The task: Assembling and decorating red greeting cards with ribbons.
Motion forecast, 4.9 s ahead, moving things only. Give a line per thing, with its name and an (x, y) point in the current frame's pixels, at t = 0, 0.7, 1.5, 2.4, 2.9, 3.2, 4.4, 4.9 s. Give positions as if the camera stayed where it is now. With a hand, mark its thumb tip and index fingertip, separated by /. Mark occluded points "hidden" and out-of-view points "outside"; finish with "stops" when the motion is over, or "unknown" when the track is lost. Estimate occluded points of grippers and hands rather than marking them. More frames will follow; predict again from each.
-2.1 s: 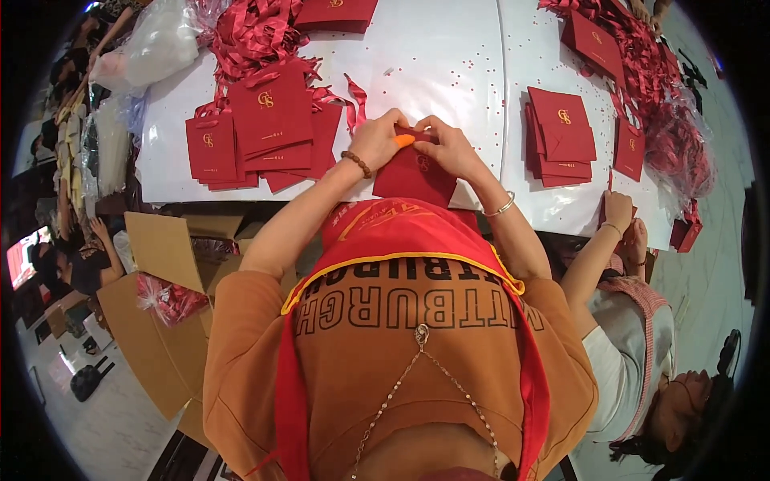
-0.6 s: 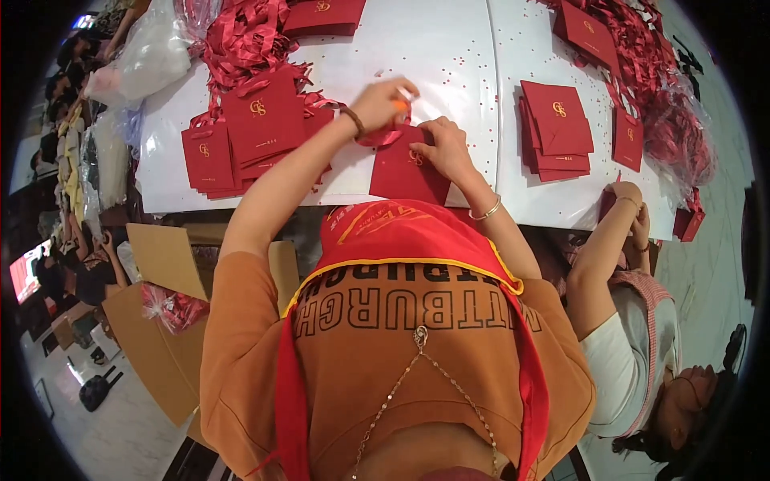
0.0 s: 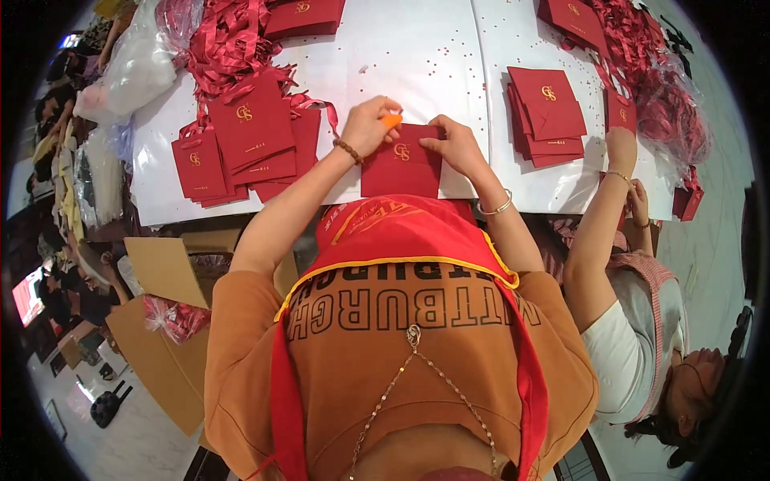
red paper gift bag with gold logo: (402, 161) (405, 164) (404, 164) (408, 167) (405, 166) (397, 166) (383, 145) (409, 138)
red satin ribbon: (365, 144) (359, 154) (353, 154) (360, 155) (376, 169) (385, 178) (421, 99) (375, 84)
left hand: (398, 117)/(400, 115) (414, 137)/(415, 134) (410, 137)/(411, 133) (420, 141)/(419, 135) (421, 142)/(418, 117) (407, 121)/(399, 122) (383, 86)/(394, 85) (355, 72)/(351, 65)
right hand: (424, 142)/(431, 132) (424, 141)/(429, 131) (426, 136)/(421, 130) (429, 141)/(429, 133) (429, 144)/(427, 134) (422, 143)/(419, 132) (438, 143)/(446, 134) (491, 110)/(490, 108)

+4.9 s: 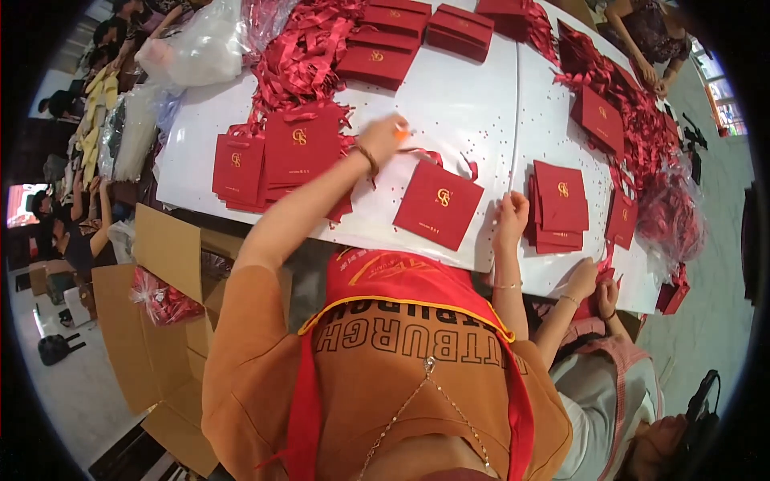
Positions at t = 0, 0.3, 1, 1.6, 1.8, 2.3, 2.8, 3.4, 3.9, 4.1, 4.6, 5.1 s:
red paper gift bag with gold logo: (438, 206) (438, 206) (432, 206) (435, 207) (435, 207) (436, 203) (420, 227) (421, 223) (422, 223) (421, 224) (416, 225) (414, 226)
red satin ribbon: hidden hidden (375, 127) (380, 162) (388, 170) (382, 183) (375, 169) (374, 166) (374, 165) (374, 166) (380, 218) (373, 206)
left hand: (403, 132)/(400, 124) (322, 76)/(323, 73) (393, 169)/(396, 167) (378, 109)/(379, 108) (391, 125)/(393, 123) (402, 155)/(406, 146) (410, 197)/(415, 196) (406, 192)/(408, 188) (409, 188)/(411, 186) (411, 189)/(413, 181) (411, 176)/(399, 173) (416, 187)/(407, 185)
right hand: (509, 195)/(509, 193) (458, 194)/(457, 189) (443, 184)/(444, 176) (420, 120)/(415, 94) (403, 80)/(391, 53) (432, 156)/(434, 150) (428, 174)/(436, 179) (419, 200)/(417, 190) (421, 201)/(418, 188) (418, 201)/(415, 188) (414, 204)/(422, 194) (414, 211)/(416, 201)

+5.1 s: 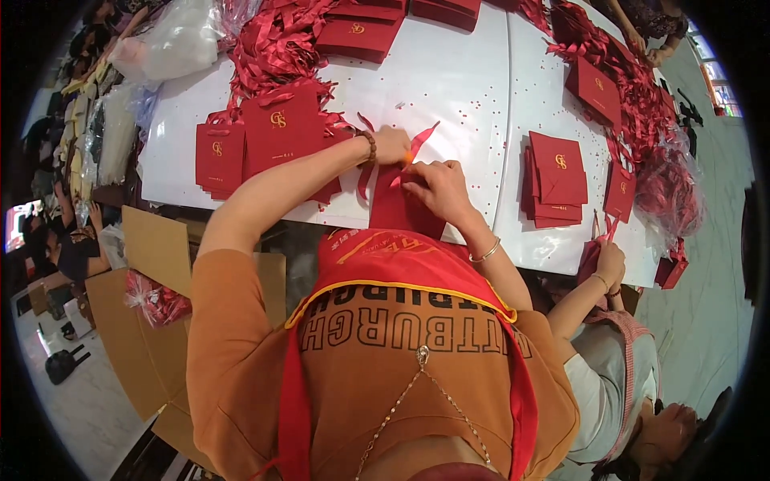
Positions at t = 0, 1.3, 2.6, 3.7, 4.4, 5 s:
red satin ribbon: (365, 183) (389, 181) (378, 206) hidden hidden hidden
left hand: (408, 162)/(399, 160) (421, 154)/(423, 149) (424, 179)/(430, 166) (420, 177)/(422, 168) stops
right hand: (408, 186)/(410, 176) (443, 187)/(450, 174) (441, 183)/(439, 171) (397, 71)/(384, 34) (424, 149)/(422, 143) (433, 182)/(433, 172)

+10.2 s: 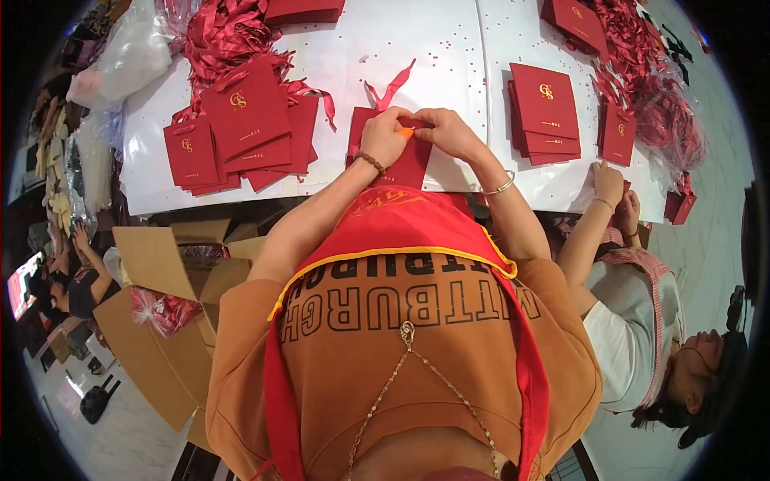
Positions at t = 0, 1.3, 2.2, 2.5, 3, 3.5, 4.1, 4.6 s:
red paper gift bag with gold logo: (395, 153) (393, 152) (382, 158) (383, 154) (382, 158) (379, 153) (358, 133) (239, 106)
red satin ribbon: (397, 82) (397, 82) (397, 82) (397, 82) (397, 82) (397, 82) (321, 79) hidden
red satin ribbon: hidden (357, 152) (365, 157) (376, 153) (377, 153) (380, 89) (381, 100) (224, 77)
left hand: (408, 132)/(407, 119) (414, 129)/(412, 122) (405, 117)/(398, 120) (370, 66)/(371, 73) (395, 110)/(389, 110) (373, 71)/(375, 76) (351, 133)/(343, 111) (229, 111)/(214, 110)
right hand: (416, 133)/(410, 121) (423, 137)/(423, 122) (410, 140)/(415, 122) (413, 142)/(414, 126) (412, 143)/(409, 125) (408, 138)/(410, 117) (400, 104)/(408, 88) (271, 75)/(278, 59)

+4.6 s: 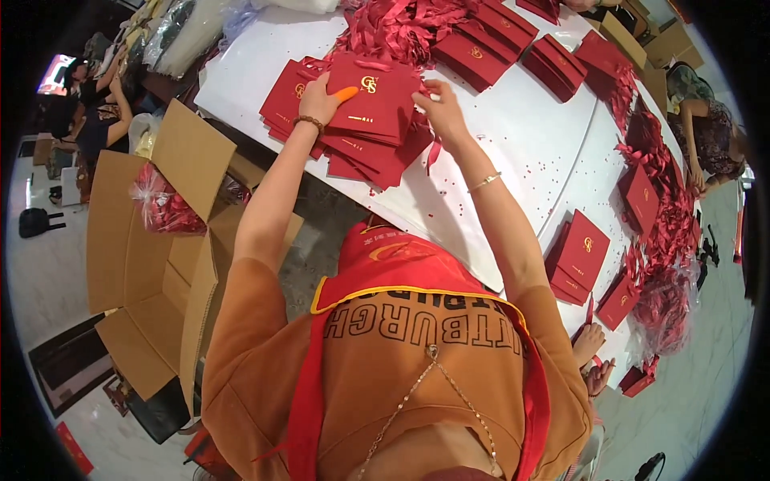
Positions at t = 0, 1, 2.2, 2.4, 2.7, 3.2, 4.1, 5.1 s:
red paper gift bag with gold logo: (367, 96) (366, 124) (394, 166) (392, 163) (414, 168) hidden hidden hidden
red satin ribbon: (374, 64) (375, 95) hidden hidden hidden hidden hidden hidden
stack of red gift bags with ribbon handles: (369, 125) (369, 136) (393, 157) (392, 155) (410, 159) (469, 162) (449, 159) (382, 152)
left hand: (356, 93)/(342, 81) (355, 116)/(341, 99) (378, 158)/(346, 126) (380, 160)/(348, 123) (404, 166)/(372, 123) (438, 168)/(475, 132) (424, 187)/(411, 120) (360, 151)/(345, 145)
right hand: (413, 95)/(423, 86) (403, 159)/(421, 144) (407, 156)/(425, 146) (407, 155)/(417, 141) (431, 163)/(434, 151) (447, 195)/(445, 185) (488, 160)/(497, 130) (376, 139)/(373, 112)

